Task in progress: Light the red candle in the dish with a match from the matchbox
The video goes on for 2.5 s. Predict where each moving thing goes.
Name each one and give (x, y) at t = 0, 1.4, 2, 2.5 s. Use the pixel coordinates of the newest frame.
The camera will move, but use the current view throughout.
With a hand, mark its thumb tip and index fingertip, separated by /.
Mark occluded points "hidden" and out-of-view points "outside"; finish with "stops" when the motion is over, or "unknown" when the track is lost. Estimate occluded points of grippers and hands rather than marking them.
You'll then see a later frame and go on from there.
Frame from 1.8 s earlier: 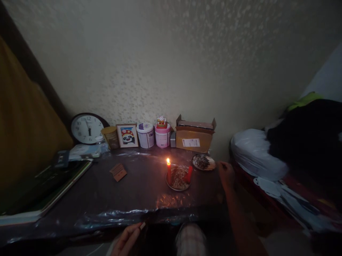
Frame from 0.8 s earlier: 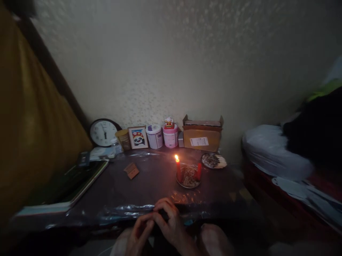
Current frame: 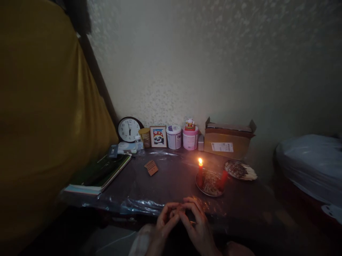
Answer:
left hand: (179, 214)/(180, 208) (175, 217)/(176, 209) stops

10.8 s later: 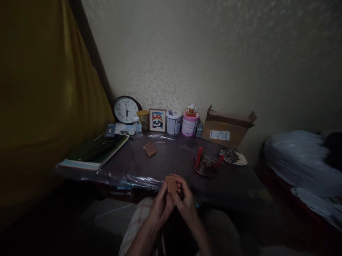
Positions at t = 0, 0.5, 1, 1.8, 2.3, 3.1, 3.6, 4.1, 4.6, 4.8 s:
small brown matchbox: (172, 185) (169, 187) (167, 188) (168, 188) (170, 188) (173, 201) (173, 206) (173, 210) (170, 212) (170, 213)
left hand: (167, 181)/(174, 178) (165, 181)/(169, 174) (164, 180)/(169, 176) (163, 180)/(170, 177) (166, 182)/(171, 181) (173, 191)/(174, 184) (175, 196)/(178, 190) (174, 199)/(178, 194) (172, 200)/(178, 195) (172, 201)/(178, 196)
right hand: (172, 189)/(172, 179) (170, 192)/(170, 181) (170, 195)/(168, 186) (171, 195)/(167, 188) (173, 192)/(170, 191) (179, 190)/(174, 191) (178, 196)/(176, 200) (178, 200)/(178, 205) (178, 202)/(178, 208) (179, 204)/(178, 209)

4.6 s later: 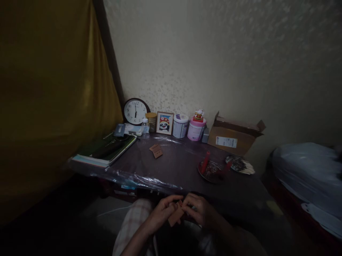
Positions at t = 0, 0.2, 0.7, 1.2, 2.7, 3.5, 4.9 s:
small brown matchbox: (176, 215) (175, 216) (174, 208) (175, 199) (176, 196) (179, 194) (179, 205)
wooden matchstick: hidden hidden (193, 191) (181, 201) (179, 202) (189, 193) (196, 196)
left hand: (179, 203)/(183, 199) (179, 204)/(184, 199) (175, 196)/(178, 190) (174, 191)/(174, 185) (175, 191)/(175, 188) (181, 199)/(179, 189) (177, 206)/(179, 201)
right hand: (184, 206)/(184, 212) (184, 208)/(184, 213) (196, 193)/(193, 193) (183, 202)/(184, 205) (180, 203)/(180, 204) (188, 195)/(189, 199) (201, 195)/(199, 194)

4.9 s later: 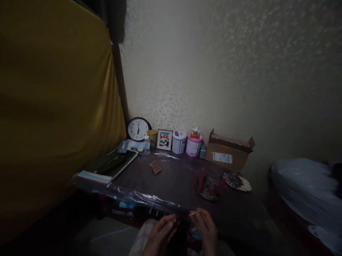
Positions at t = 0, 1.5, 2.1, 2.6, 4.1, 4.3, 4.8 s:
small brown matchbox: (175, 221) (177, 211) (180, 207) stops
wooden matchstick: (192, 213) (184, 211) (187, 205) (193, 207) (185, 206) stops
left hand: (173, 222)/(175, 217) (174, 216)/(176, 209) (174, 212)/(176, 206) (175, 209)/(176, 203) stops
right hand: (196, 212)/(195, 211) (189, 217)/(185, 212) (192, 213)/(188, 210) (197, 214)/(191, 208) (190, 211)/(186, 209) stops

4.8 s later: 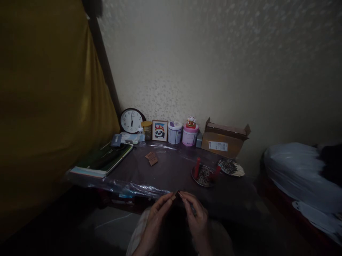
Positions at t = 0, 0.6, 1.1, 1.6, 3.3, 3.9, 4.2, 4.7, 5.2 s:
wooden matchstick: (181, 195) (180, 196) (182, 194) (187, 189) hidden (202, 178) stops
left hand: (172, 200)/(174, 194) (170, 201)/(172, 195) (172, 198)/(174, 195) (174, 196)/(175, 192) (166, 200)/(167, 195) stops
right hand: (186, 201)/(181, 197) (184, 200)/(180, 198) (187, 198)/(182, 195) (192, 191)/(187, 189) unknown

